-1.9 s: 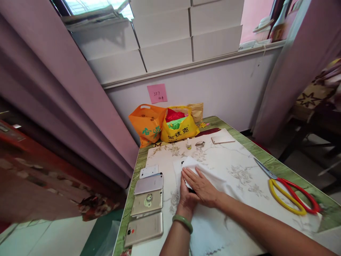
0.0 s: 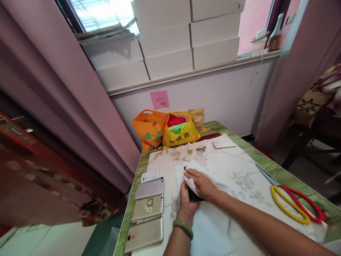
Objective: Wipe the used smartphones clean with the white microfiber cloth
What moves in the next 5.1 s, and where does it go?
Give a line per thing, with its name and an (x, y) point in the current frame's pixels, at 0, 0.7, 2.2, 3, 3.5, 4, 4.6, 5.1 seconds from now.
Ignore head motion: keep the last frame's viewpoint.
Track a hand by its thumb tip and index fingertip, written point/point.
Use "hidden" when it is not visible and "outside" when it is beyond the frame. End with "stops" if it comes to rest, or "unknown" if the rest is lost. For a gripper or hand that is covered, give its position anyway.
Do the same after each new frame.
white smartphone with black screen: (192, 185) hidden (192, 195) (192, 183) (194, 188) (195, 186) stops
white microfiber cloth: (210, 210) (210, 217) (211, 209) (213, 214) (217, 210) (210, 212) (217, 210) (210, 213)
right hand: (192, 182)/(185, 174) (193, 203)/(188, 183) (186, 184)/(184, 169) (199, 184)/(194, 178) (218, 164)/(208, 166) (194, 194)/(186, 186) (213, 160)/(207, 163) (193, 187)/(186, 177)

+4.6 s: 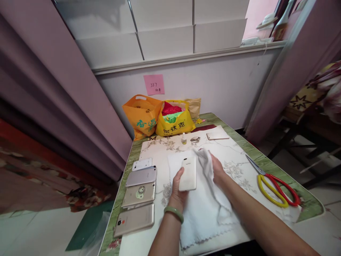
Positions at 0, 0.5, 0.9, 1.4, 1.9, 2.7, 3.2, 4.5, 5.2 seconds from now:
white smartphone with black screen: (188, 174) (188, 174) (188, 174) (188, 174) (187, 173) (180, 169) hidden (185, 180) (186, 178)
white microfiber cloth: (206, 197) (200, 200) (200, 198) (201, 198) (201, 198) (199, 197) (199, 196) (200, 193) (201, 201)
right hand: (207, 151)/(200, 153) (185, 176)/(179, 167) (173, 171)/(173, 157) (186, 151)/(189, 143) (191, 165)/(192, 154) (189, 167)/(185, 166) (173, 171)/(175, 157) (176, 164)/(176, 152) (180, 187)/(173, 173)

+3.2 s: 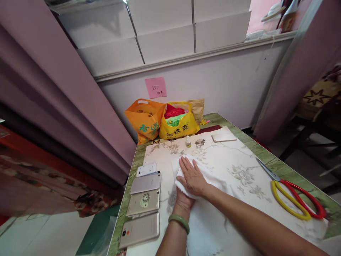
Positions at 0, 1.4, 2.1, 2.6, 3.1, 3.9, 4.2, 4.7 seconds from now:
white smartphone with black screen: hidden (192, 186) (192, 185) (193, 184) (194, 180) (201, 175) (185, 167) (182, 168)
white microfiber cloth: (207, 204) (208, 201) (210, 211) (211, 209) (211, 207) (216, 205) (212, 202) (206, 201)
right hand: (178, 177)/(179, 161) (181, 170)/(181, 157) (186, 195)/(179, 180) (179, 166)/(177, 163) (193, 159)/(191, 161) (201, 157)/(196, 164) (194, 165)/(190, 174) (198, 170)/(192, 174)

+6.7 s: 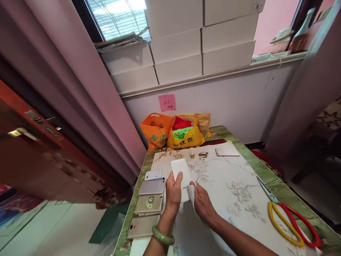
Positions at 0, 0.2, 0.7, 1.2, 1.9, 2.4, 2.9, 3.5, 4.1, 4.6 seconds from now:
white smartphone with black screen: (183, 179) (189, 191) (183, 180) (182, 184) (187, 189) hidden hidden (181, 178) (182, 182) (183, 181)
white microfiber cloth: (201, 222) (208, 224) (202, 224) (206, 214) (206, 214) (197, 225) (197, 225) (198, 227) (208, 222) (206, 224)
left hand: (182, 173)/(183, 172) (189, 182)/(189, 179) (182, 174)/(182, 174) (167, 182)/(179, 185) (186, 180)/(186, 186) unknown
right hand: (191, 182)/(187, 190) (193, 172)/(191, 182) (191, 181)/(187, 188) (195, 170)/(197, 178) (192, 166)/(191, 174) (187, 182)/(183, 184) (186, 184)/(181, 186) (186, 186)/(183, 188) (193, 172)/(188, 178) (198, 174)/(188, 184)

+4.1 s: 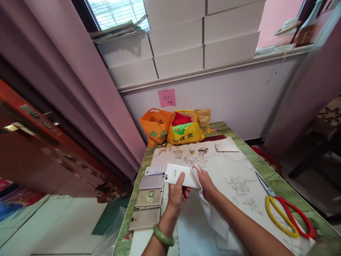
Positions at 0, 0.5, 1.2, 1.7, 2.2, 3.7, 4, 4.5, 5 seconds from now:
white smartphone with black screen: (182, 176) (182, 176) (188, 190) (188, 186) (188, 182) (185, 187) (187, 188) (185, 185) (185, 176)
left hand: (183, 173)/(187, 180) (186, 174)/(188, 182) (195, 189)/(193, 196) unknown
right hand: (193, 167)/(188, 173) (198, 169)/(188, 179) (189, 173)/(191, 181) (203, 162)/(200, 169) unknown

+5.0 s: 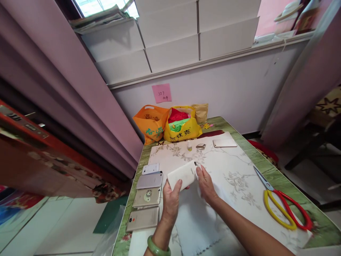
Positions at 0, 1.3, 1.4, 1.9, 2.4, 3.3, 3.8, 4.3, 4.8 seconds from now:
white smartphone with black screen: (183, 176) (190, 190) (184, 184) (175, 181) (176, 185) (183, 190) stops
white microfiber cloth: (200, 212) (203, 217) (201, 217) (200, 215) (199, 213) (201, 208) (199, 205) (198, 202) (201, 209)
left hand: (181, 180)/(179, 173) (187, 180)/(188, 180) (182, 176)/(183, 176) (168, 175)/(175, 172) (172, 176)/(182, 174) (177, 177)/(188, 178) (174, 176)/(185, 173) stops
right hand: (198, 168)/(194, 165) (191, 169)/(188, 176) (189, 175)/(186, 182) unknown

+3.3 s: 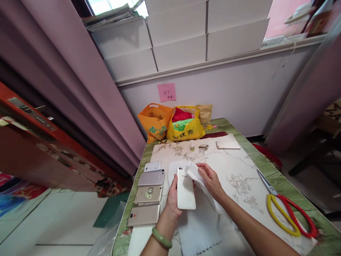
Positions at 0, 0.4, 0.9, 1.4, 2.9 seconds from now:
white smartphone with black screen: (185, 188) (183, 187) (182, 188) (184, 188) (192, 195)
white microfiber cloth: (202, 208) (201, 204) (202, 200) (205, 207) (204, 209)
left hand: (179, 175)/(190, 177) (177, 175)/(188, 172) (177, 176)/(186, 172) (178, 176)/(187, 173) (185, 180)/(194, 182)
right hand: (199, 169)/(195, 168) (195, 174)/(193, 163) (201, 172)/(195, 157) (210, 176)/(200, 165) (187, 185)/(190, 185)

